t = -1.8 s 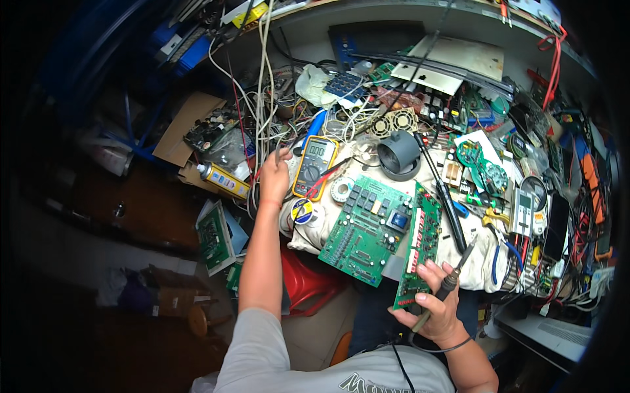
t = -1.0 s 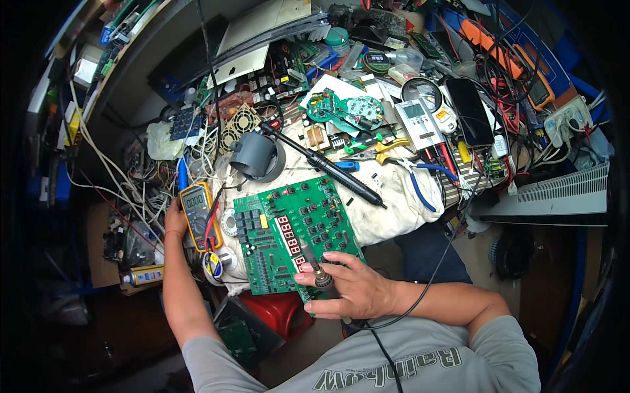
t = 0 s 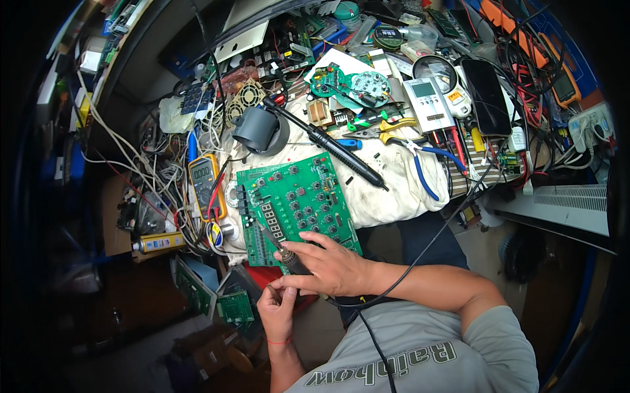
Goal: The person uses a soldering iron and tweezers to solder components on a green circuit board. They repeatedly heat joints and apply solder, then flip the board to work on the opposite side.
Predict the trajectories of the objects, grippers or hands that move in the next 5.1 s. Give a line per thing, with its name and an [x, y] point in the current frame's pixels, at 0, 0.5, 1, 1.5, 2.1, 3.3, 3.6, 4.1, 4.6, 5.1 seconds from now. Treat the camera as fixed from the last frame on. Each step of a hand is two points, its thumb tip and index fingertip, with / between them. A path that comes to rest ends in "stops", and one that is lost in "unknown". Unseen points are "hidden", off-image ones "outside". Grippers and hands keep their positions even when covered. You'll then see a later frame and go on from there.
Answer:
soldering iron: [290, 259] [371, 163] [371, 153] [367, 159] [371, 159] [374, 159] [389, 166] [396, 185] [385, 183] [385, 189]
metal tweezers: [275, 294] [280, 289] [277, 288] [269, 289] [310, 228] [302, 227] [297, 237] [289, 253] [255, 256] [260, 220]
green circuit board with digit displays and buttons: [303, 211] [300, 218] [294, 220] [289, 223] [302, 214] stops
left hand: [290, 284]/[288, 278] [291, 280]/[293, 275] [288, 280]/[290, 276] [281, 285]/[280, 279] [315, 219]/[316, 199] [313, 216]/[312, 228] [294, 225]/[307, 224] [258, 249]/[286, 237] [202, 262]/[232, 236] [260, 223]/[253, 207]
right hand: [301, 282]/[280, 280] [364, 189]/[352, 178] [368, 176]/[354, 164] [367, 183]/[350, 170] [366, 187]/[353, 175] [367, 188]/[356, 175] [363, 216]/[371, 189] [413, 228]/[389, 174] [410, 203]/[385, 170] [395, 200]/[382, 182]

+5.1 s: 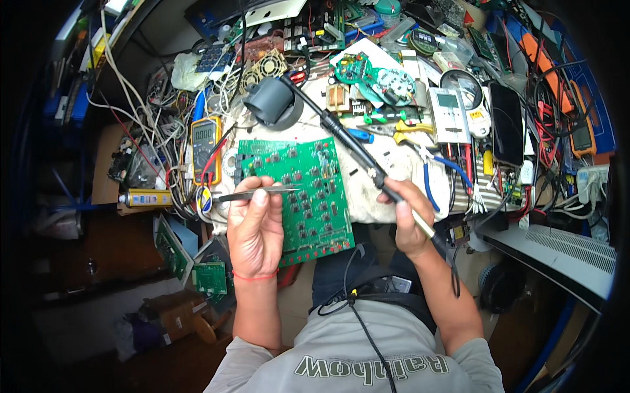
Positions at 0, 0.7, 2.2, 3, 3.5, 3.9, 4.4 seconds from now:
soldering iron: [389, 189] [376, 197] [366, 204] stops
metal tweezers: [256, 194] [262, 177] [297, 184] stops
left hand: [256, 197]/[251, 178] [282, 177]/[274, 163] [312, 185]/[306, 172] stops
right hand: [397, 202]/[387, 181] [374, 210]/[380, 196] [365, 218]/[370, 201] stops

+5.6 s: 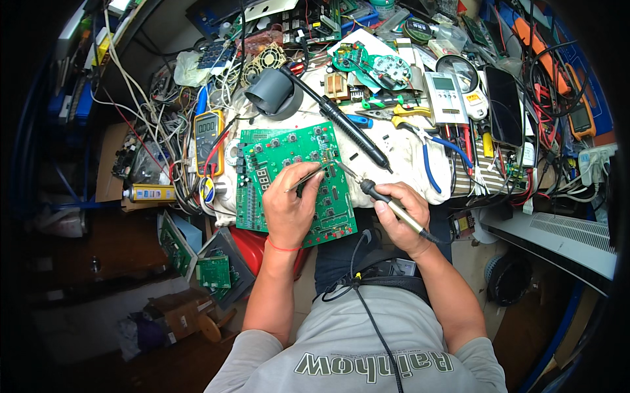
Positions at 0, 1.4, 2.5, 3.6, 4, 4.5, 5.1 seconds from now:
metal tweezers: [306, 178] [304, 173] [300, 171] [283, 174] [290, 176] [297, 174] [300, 171]
left hand: [320, 174]/[316, 165] [318, 171]/[316, 162] [317, 168]/[312, 161] [303, 169]/[294, 160] [305, 170]/[300, 162] [310, 169]/[306, 161] [312, 168]/[310, 159]

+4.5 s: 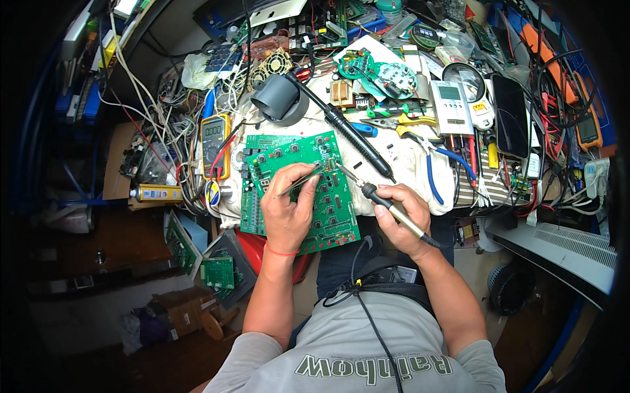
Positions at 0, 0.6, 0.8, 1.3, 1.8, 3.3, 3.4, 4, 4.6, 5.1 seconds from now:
soldering iron: [375, 195] [375, 194] [375, 193] [373, 193] [370, 195] [370, 183] [376, 188] [396, 172] [388, 143] [334, 129]
metal tweezers: [300, 182] [303, 178] [301, 179] [302, 179] [300, 179] [259, 185] [258, 195] [298, 195] [268, 266] [272, 269]
left hand: [313, 177]/[309, 169] [316, 176]/[313, 167] [314, 175]/[312, 166] [318, 176]/[315, 166] [312, 178]/[311, 167] [275, 179]/[274, 168] [278, 184]/[277, 173] [313, 189]/[308, 182] [274, 261]/[275, 253] [285, 253]/[281, 244]
right hand: [376, 208]/[381, 193] [376, 207]/[379, 193] [377, 207]/[380, 191] [375, 207]/[378, 190] [370, 210]/[370, 192] [368, 198]/[371, 180] [372, 200]/[373, 181] [399, 178]/[401, 166] [379, 160]/[373, 144] [345, 147]/[322, 141]

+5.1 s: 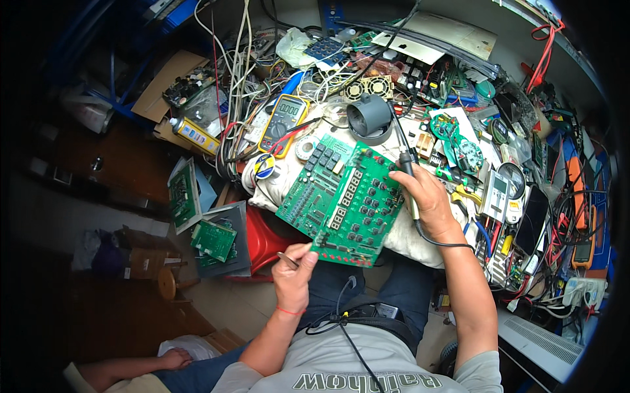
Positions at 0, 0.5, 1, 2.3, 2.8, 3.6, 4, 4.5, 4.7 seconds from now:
soldering iron: [408, 169] [412, 173] [433, 172] [447, 147] [449, 148] [502, 160] [437, 228] [439, 211] [447, 199]
metal tweezers: [290, 262] [281, 242] [276, 246] [278, 253] [271, 228] [300, 254] [276, 221] [295, 252] [298, 256]
green circuit board with digit displays and buttons: [360, 206] [353, 207] [356, 202] [360, 206] [344, 201] [359, 210] [350, 200] [367, 205] [369, 207]
left hand: [311, 253]/[309, 243] [297, 232]/[299, 229] [295, 235]/[294, 229] [297, 238]/[297, 231] [283, 218]/[288, 214] [319, 249]/[317, 240] [296, 219]/[294, 206] [322, 248]/[317, 221] [326, 253]/[318, 224]
right hand: [406, 187]/[395, 173] [403, 199]/[402, 184] [421, 185]/[423, 164] [467, 134]/[442, 137] [468, 136]/[444, 139] [515, 165]/[500, 151] [432, 240]/[439, 226] [428, 225]/[426, 214] [441, 214]/[436, 201]

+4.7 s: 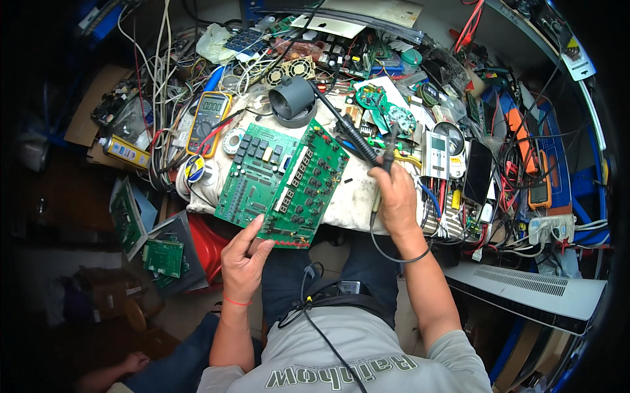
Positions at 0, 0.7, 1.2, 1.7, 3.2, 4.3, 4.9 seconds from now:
soldering iron: [385, 166] [406, 175] [366, 204] [354, 208] [345, 226] [373, 188] [362, 177]
metal tweezers: [246, 253] [244, 249] [231, 235] [239, 236] [229, 243] [262, 131] [299, 109]
green circuit board with digit displays and buttons: [305, 189] [301, 188] [289, 194] [297, 194] [319, 177] stops
green circuit board with black relays: [256, 177] [256, 177] [256, 177] [256, 177] [264, 191] [279, 203] [279, 203]
left hand: [272, 245]/[258, 216] [266, 247]/[250, 217] [247, 230]/[243, 217] [250, 234]/[250, 228] [236, 239]/[245, 237] [250, 120]/[280, 116] [314, 121]/[312, 107]
right hand: [381, 183]/[373, 171] [384, 187]/[394, 170] [362, 222]/[368, 194] [342, 224]/[347, 207] [341, 240]/[334, 235] [372, 192]/[374, 181] [356, 185]/[365, 174]

